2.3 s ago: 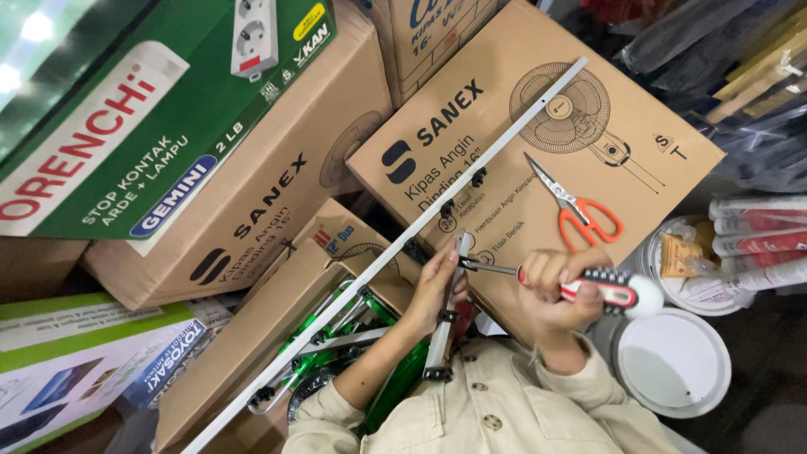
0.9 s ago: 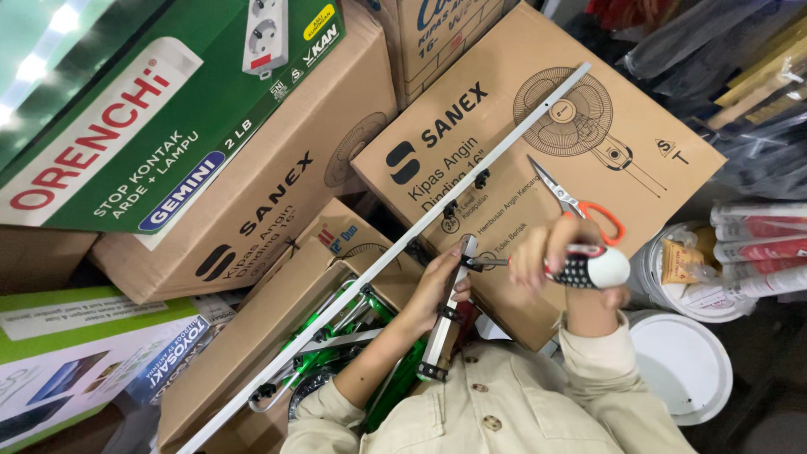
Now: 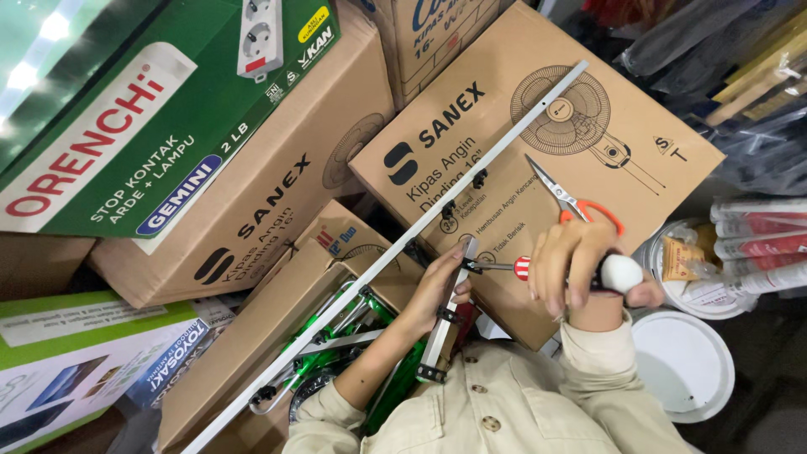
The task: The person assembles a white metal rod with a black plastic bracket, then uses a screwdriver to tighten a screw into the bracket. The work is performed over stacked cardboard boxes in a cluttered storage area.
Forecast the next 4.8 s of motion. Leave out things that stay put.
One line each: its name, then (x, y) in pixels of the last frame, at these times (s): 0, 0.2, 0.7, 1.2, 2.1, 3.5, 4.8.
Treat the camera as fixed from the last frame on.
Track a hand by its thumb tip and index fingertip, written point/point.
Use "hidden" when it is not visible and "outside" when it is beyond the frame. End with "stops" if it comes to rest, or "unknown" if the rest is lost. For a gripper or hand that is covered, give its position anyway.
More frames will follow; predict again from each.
right hand: (646, 301)/(582, 294) (621, 287)/(573, 280) (608, 291)/(558, 269) (578, 311)/(551, 292) (622, 315)/(559, 303) (612, 285)/(563, 253) (534, 268)/(535, 275)

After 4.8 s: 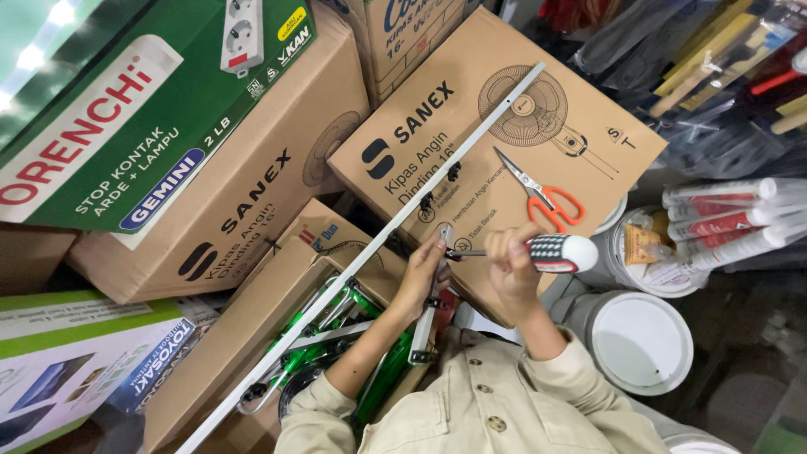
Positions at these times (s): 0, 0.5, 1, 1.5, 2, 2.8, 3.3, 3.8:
screwdriver with stars-and-stripes handle: (527, 253) (538, 283) (537, 287) (557, 292) (556, 270) (553, 276) (532, 277) (534, 270)
short white metal rod with black brackets: (432, 296) (431, 308) (434, 305) (441, 316) (435, 305) (441, 306) (440, 307) (436, 300)
left hand: (442, 239)/(454, 232) (449, 248)/(465, 242) (447, 252)/(454, 234) (467, 269)/(482, 254) (453, 250)/(470, 240) (454, 251)/(466, 234) (460, 252)/(475, 241) (446, 246)/(456, 235)
right hand: (511, 242)/(512, 250) (577, 313)/(547, 275) (563, 293)/(559, 274) (582, 322)/(559, 301) (610, 290)/(569, 264) (600, 288)/(563, 265) (559, 311)/(539, 289) (563, 277)/(555, 258)

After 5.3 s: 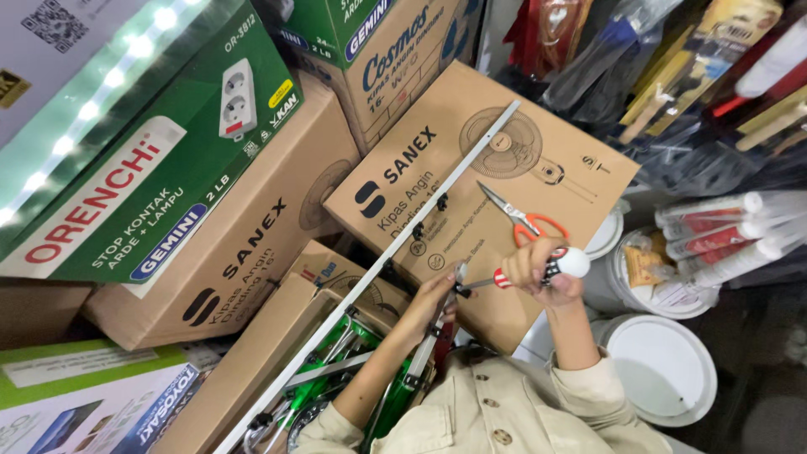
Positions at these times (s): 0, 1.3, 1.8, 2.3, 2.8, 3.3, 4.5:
screwdriver with stars-and-stripes handle: (530, 274) (523, 254) (539, 250) (528, 257) (528, 245) (522, 255) (536, 240)
short white metal rod with black brackets: (436, 325) (445, 307) (442, 308) (436, 305) stops
left hand: (452, 275)/(464, 261) (454, 254)/(464, 239) (451, 256)/(467, 242) (441, 251)/(450, 236) (448, 249)/(457, 233) (450, 250)/(463, 243) (442, 249)/(458, 242)
right hand: (561, 285)/(543, 280) (546, 270)/(533, 265) (577, 261)/(553, 243) (547, 277)/(534, 270) (586, 251)/(536, 237) (541, 276)/(530, 264) (563, 251)/(550, 238)

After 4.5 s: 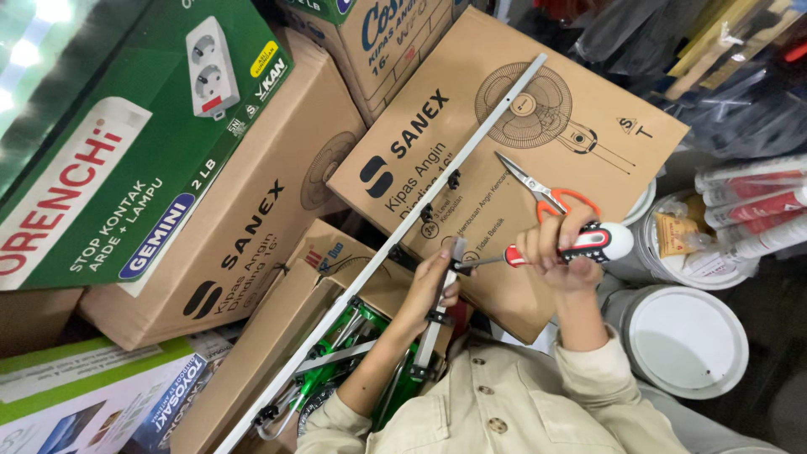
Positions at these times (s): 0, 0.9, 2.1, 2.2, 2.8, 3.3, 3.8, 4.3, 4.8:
screwdriver with stars-and-stripes handle: (551, 251) (537, 257) (553, 266) (554, 269) (538, 275) (544, 267) (537, 274) (548, 277) (530, 274)
left hand: (446, 249)/(464, 239) (452, 253)/(468, 236) (447, 252)/(457, 236) (451, 251)/(461, 234) (458, 257)/(473, 243) (451, 255)/(465, 240) (449, 253)/(453, 234) (462, 261)/(483, 253) (450, 254)/(463, 240)
right hand: (582, 266)/(567, 247) (580, 281)/(537, 246) (552, 253)/(547, 259) (550, 258)/(546, 262) (582, 310)/(560, 295) (610, 295)/(565, 271) (578, 279)/(558, 264) (613, 305)/(567, 292) (573, 297)/(540, 264)

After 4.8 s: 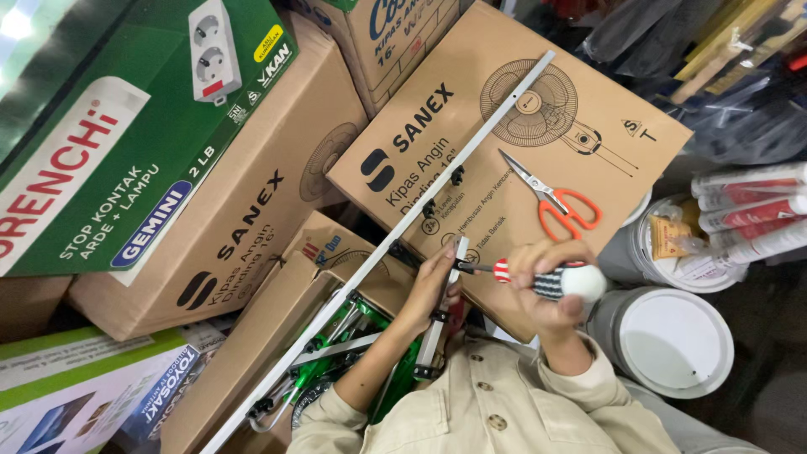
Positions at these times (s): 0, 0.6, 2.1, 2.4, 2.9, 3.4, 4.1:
screwdriver with stars-and-stripes handle: (536, 275) (527, 270) (531, 257) (537, 263) (534, 255) (546, 260) (534, 265)
left hand: (451, 251)/(464, 238) (451, 249)/(464, 238) (457, 255)/(472, 243) (447, 248)/(462, 243) (458, 254)/(471, 252) (460, 258)/(479, 252) (457, 257)/(470, 241)
right hand: (580, 300)/(546, 265) (561, 290)/(538, 267) (549, 268)/(534, 250) (557, 266)/(548, 248) (567, 270)/(547, 261) (595, 286)/(555, 265) (555, 290)/(524, 264)

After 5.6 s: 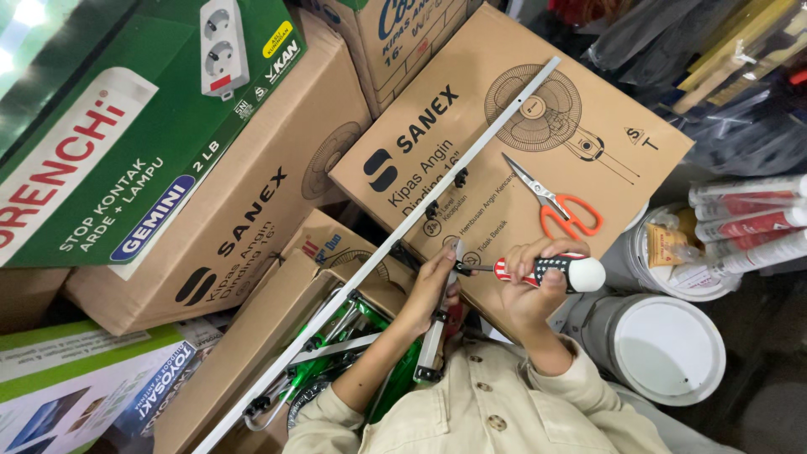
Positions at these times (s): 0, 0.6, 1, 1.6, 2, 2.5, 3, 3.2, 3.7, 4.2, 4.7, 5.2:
screwdriver with stars-and-stripes handle: (536, 271) (526, 261) (542, 275) (533, 275) (533, 289) (544, 283) (529, 264) (540, 285) (542, 275) (538, 284) (536, 276) (554, 289)
left hand: (452, 253)/(463, 243) (457, 254)/(470, 243) (460, 258)/(476, 245) (448, 251)/(460, 247) (458, 262)/(475, 250) (452, 253)/(461, 240) (462, 251)/(480, 253) (452, 255)/(455, 238) (459, 259)/(472, 245) (461, 253)/(477, 256) (450, 252)/(451, 234) (467, 265)/(488, 258)
right hand: (553, 275)/(554, 255) (531, 269)/(524, 256) (552, 297)/(534, 268) (531, 265)/(536, 261) (567, 336)/(530, 310) (564, 284)/(562, 272) (548, 269)/(529, 262) (574, 285)/(564, 273) (584, 297)/(557, 284) (556, 322)/(533, 289) (544, 271)/(543, 263) (579, 336)/(551, 310)

